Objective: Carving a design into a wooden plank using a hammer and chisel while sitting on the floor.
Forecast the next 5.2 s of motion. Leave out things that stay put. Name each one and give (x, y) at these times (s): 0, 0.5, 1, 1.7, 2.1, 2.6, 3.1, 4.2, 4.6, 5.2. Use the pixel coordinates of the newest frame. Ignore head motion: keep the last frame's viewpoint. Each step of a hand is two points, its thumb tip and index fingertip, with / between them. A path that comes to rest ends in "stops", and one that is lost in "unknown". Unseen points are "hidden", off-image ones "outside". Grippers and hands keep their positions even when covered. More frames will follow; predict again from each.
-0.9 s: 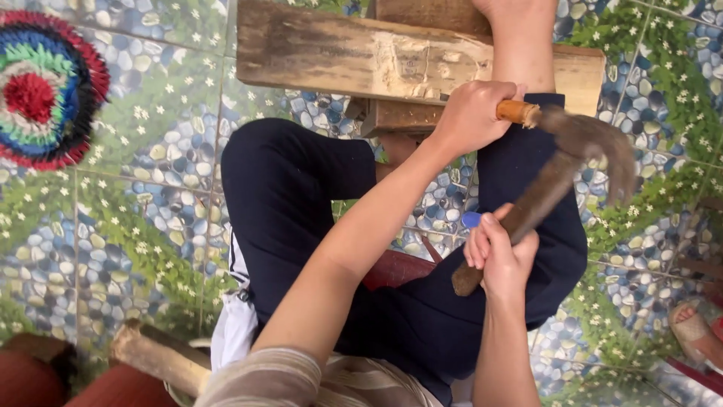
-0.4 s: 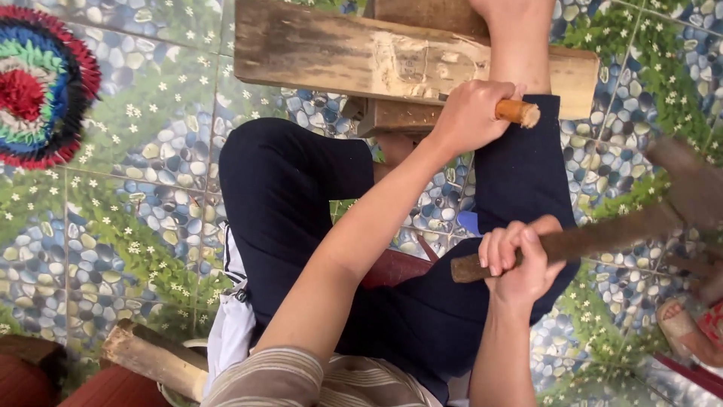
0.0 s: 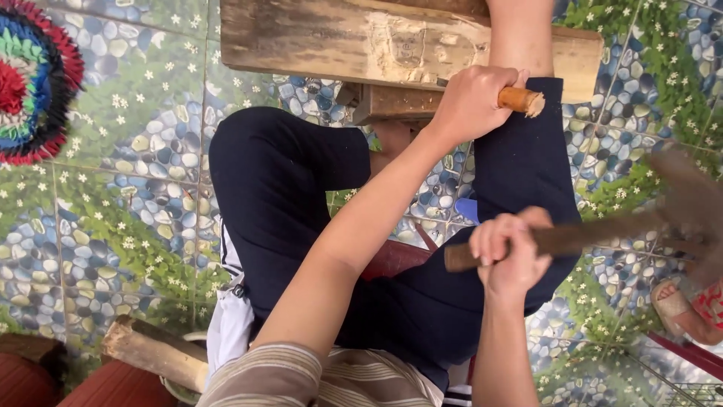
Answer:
claw hammer with wooden handle: (616, 228) (613, 214) (555, 182) (600, 211) (615, 227) (589, 202) (556, 189) (581, 197) (527, 156) (528, 168)
left hand: (523, 82)/(497, 103) (525, 82)/(497, 106) (520, 91)/(496, 104) (527, 83)/(496, 105) (528, 77)/(495, 105) (525, 77)/(488, 104) (524, 78)/(492, 101) (527, 68)/(498, 99) (526, 92)/(497, 96) (522, 71)/(496, 95)
right hand: (509, 222)/(507, 245) (517, 220)/(518, 241) (497, 214)/(491, 239) (515, 230)/(506, 251) (517, 223)/(504, 238) (503, 229)/(504, 250) (496, 218)/(490, 242) (508, 214)/(501, 216) (492, 182)/(508, 193) (492, 197)/(509, 206)

